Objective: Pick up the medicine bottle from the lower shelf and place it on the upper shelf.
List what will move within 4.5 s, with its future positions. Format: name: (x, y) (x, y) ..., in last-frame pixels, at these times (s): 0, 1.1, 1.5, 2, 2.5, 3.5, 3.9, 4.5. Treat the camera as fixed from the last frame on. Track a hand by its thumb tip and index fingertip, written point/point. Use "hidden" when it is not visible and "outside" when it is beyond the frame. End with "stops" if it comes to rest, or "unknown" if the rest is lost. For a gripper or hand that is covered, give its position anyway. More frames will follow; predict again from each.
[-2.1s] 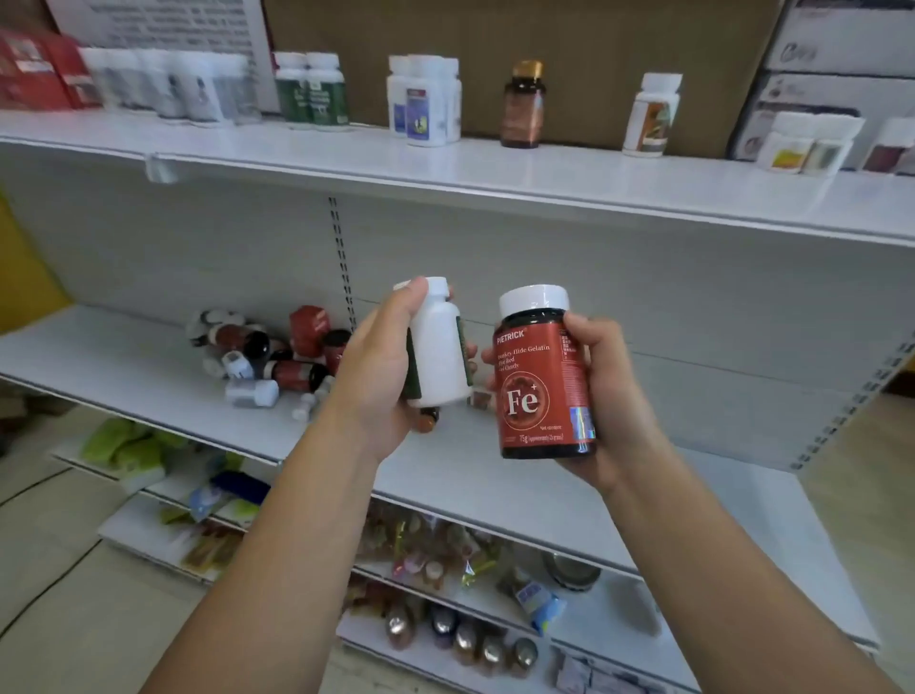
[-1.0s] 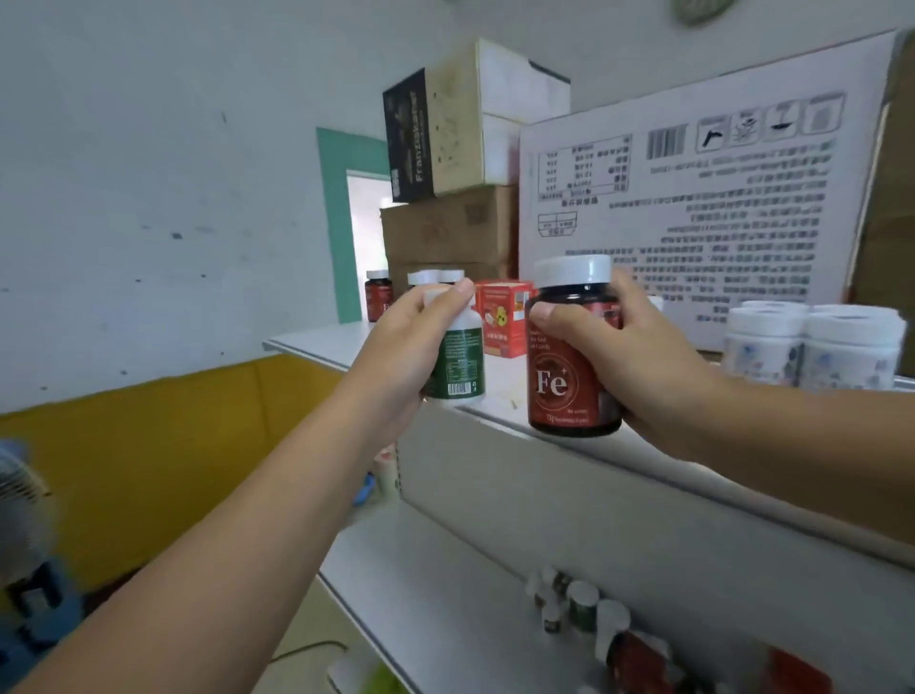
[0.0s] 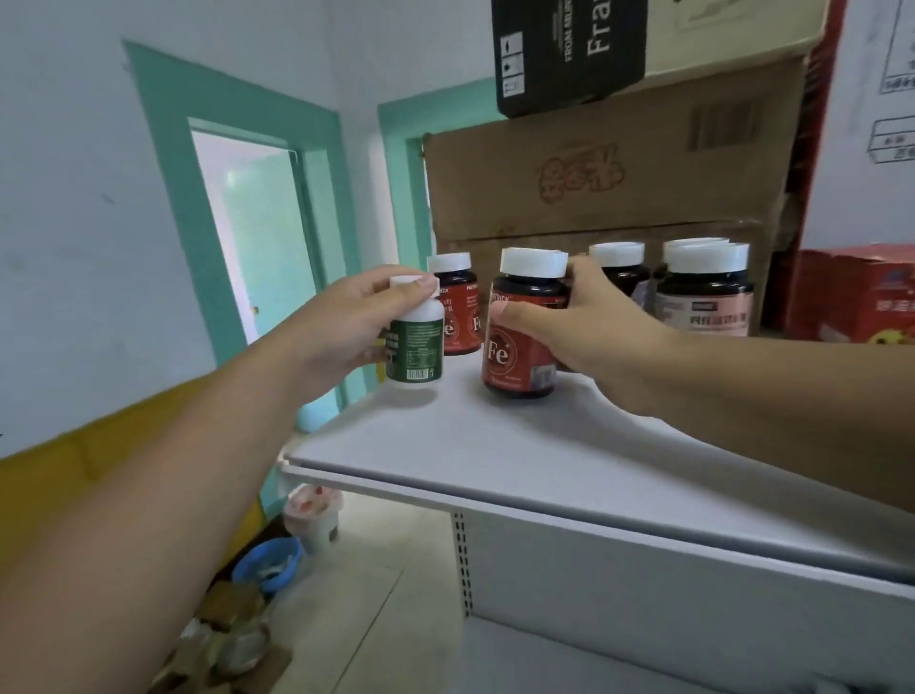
red Fe bottle with white cap: (525, 323) (508, 299) stops
white bottle with green label: (415, 332) (442, 321) (713, 346) hidden hidden outside stops
left hand: (435, 282)/(446, 293) (460, 280)/(466, 286) (839, 288)/(780, 302) unknown
right hand: (482, 302)/(520, 271) (505, 357)/(495, 347) (798, 475)/(767, 397) unknown

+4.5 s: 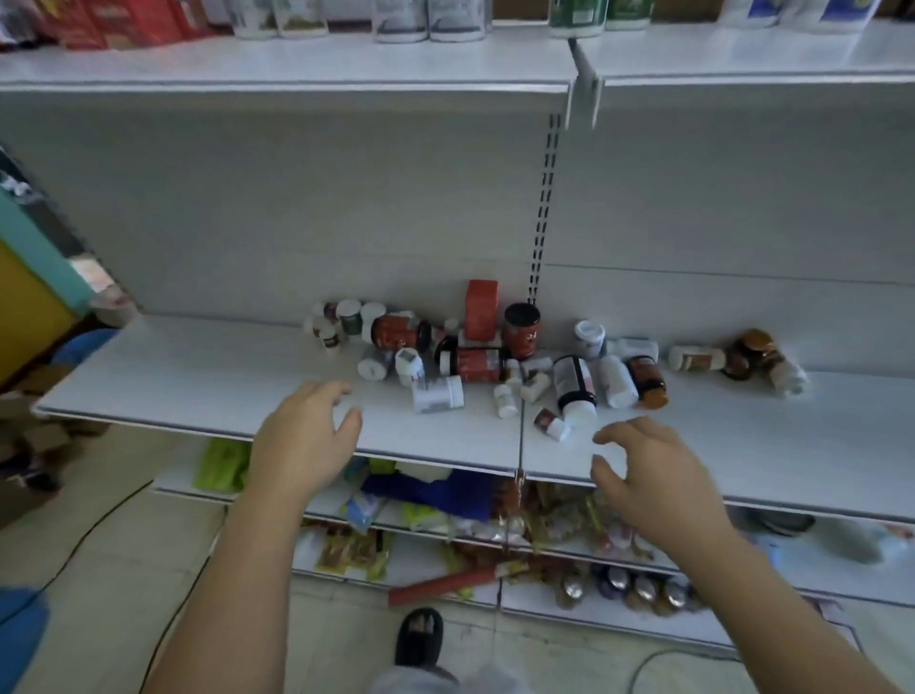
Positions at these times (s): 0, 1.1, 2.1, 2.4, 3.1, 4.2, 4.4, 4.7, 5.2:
white bottle with gold-trimmed label: (373, 365) (344, 365) (384, 344) (346, 207) outside outside stops
white bottle with gold-trimmed label: (437, 393) (443, 360) (613, 361) (618, 245) outside outside outside stops
left hand: (355, 407)/(348, 387) (343, 370)/(353, 363) (373, 294)/(446, 282) (291, 103)/(415, 150) outside outside outside outside/(176, 4) (96, 189)/(60, 142)
right hand: (594, 454)/(595, 432) (431, 354)/(438, 357) (682, 300)/(567, 269) (685, 150)/(525, 169) outside outside outside outside (473, 159)/(474, 131)

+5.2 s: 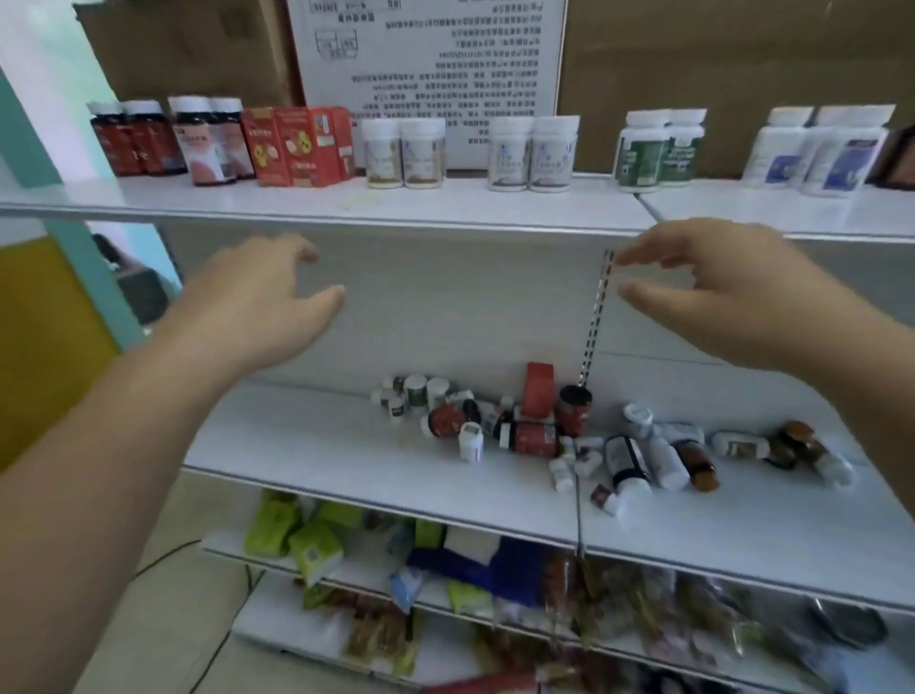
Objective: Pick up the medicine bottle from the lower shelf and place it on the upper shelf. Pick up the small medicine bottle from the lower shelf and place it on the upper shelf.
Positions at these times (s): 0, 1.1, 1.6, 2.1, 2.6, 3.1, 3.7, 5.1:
small white bottle with maroon label: (396, 408) (396, 408) (396, 409) (444, 412) (643, 367) outside outside outside
white bottle with orange and green label: (470, 442) (470, 442) (477, 443) (504, 421) (794, 426) outside outside outside
left hand: (342, 287)/(312, 256) (378, 413)/(373, 399) (407, 412)/(397, 417) (441, 404)/(453, 395) (667, 342)/(672, 338) outside outside outside
right hand: (614, 283)/(604, 264) (461, 451)/(479, 427) (472, 434)/(478, 429) (502, 401)/(490, 398) (772, 402)/(752, 379) outside outside outside

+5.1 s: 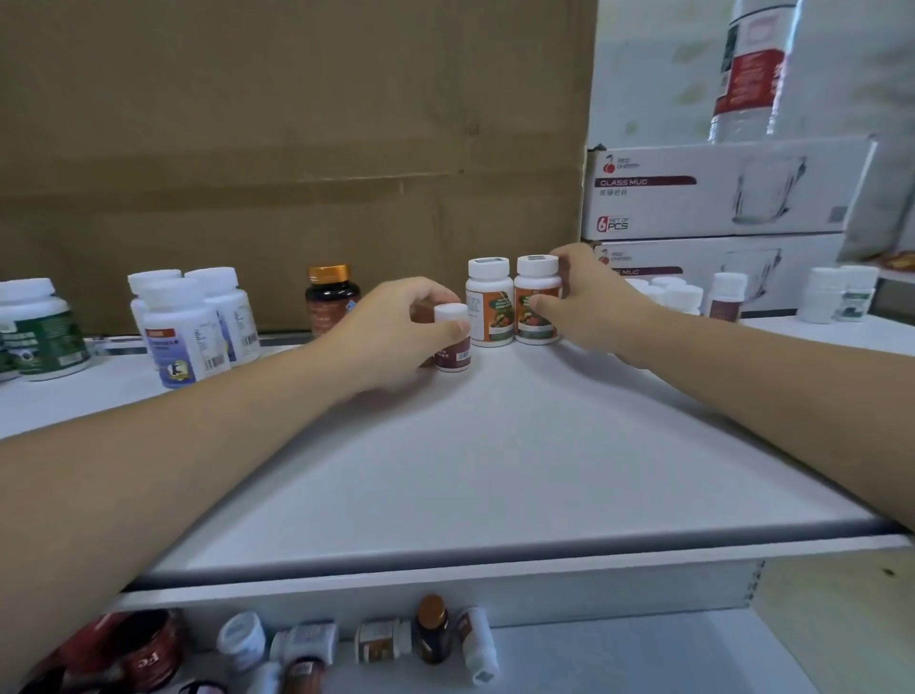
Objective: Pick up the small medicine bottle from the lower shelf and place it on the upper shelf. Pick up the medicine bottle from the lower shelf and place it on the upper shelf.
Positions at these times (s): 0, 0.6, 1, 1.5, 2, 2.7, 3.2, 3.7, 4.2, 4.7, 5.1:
small white bottle with maroon label: (452, 338) (624, 327) (785, 285) (783, 289) (761, 301) (785, 300) hidden hidden hidden hidden hidden
left hand: (467, 321)/(463, 308) (651, 313)/(632, 303) (815, 269)/(789, 264) (806, 279)/(788, 267) (778, 289)/(762, 291) (739, 273)/(727, 240) (173, 423)/(213, 404) outside outside outside outside
right hand: (532, 296)/(547, 262) (729, 365)/(703, 349) (839, 348)/(799, 335) (836, 343)/(793, 336) (835, 345)/(790, 337) (831, 351)/(795, 341) (603, 401)/(574, 388) outside outside outside/(272, 683) outside

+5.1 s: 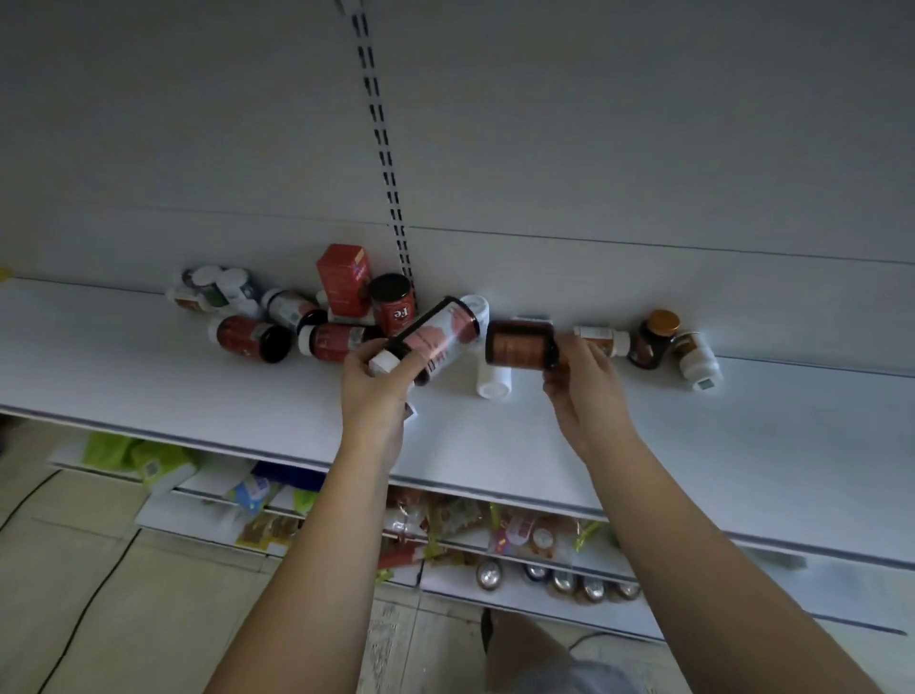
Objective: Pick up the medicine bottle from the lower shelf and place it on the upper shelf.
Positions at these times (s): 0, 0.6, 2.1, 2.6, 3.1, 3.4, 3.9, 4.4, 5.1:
dark bottle with pink and white label: (426, 341) (333, 509) outside outside hidden hidden hidden outside outside
amber bottle with orange cap: (525, 346) (777, 429) outside outside outside hidden hidden hidden hidden
right hand: (556, 338)/(552, 345) (860, 233)/(654, 297) outside outside outside unknown

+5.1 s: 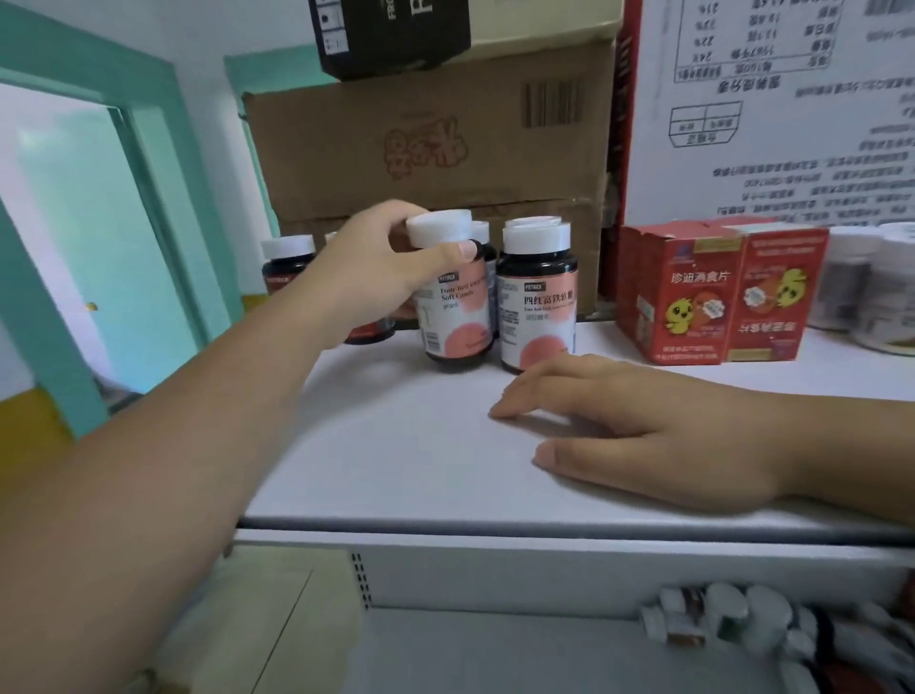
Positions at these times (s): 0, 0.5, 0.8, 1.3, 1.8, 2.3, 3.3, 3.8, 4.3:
white bottle with orange and green label: (672, 628) (672, 628) (672, 628) (672, 628) (672, 628) (672, 628) (697, 631) outside outside
left hand: (476, 238)/(449, 224) (474, 281)/(446, 244) (465, 324)/(456, 295) (419, 373)/(388, 378) outside outside (716, 634)/(663, 632) outside outside
right hand: (530, 448)/(482, 404) (533, 447)/(489, 408) (530, 444)/(488, 409) (663, 400)/(644, 394) unknown

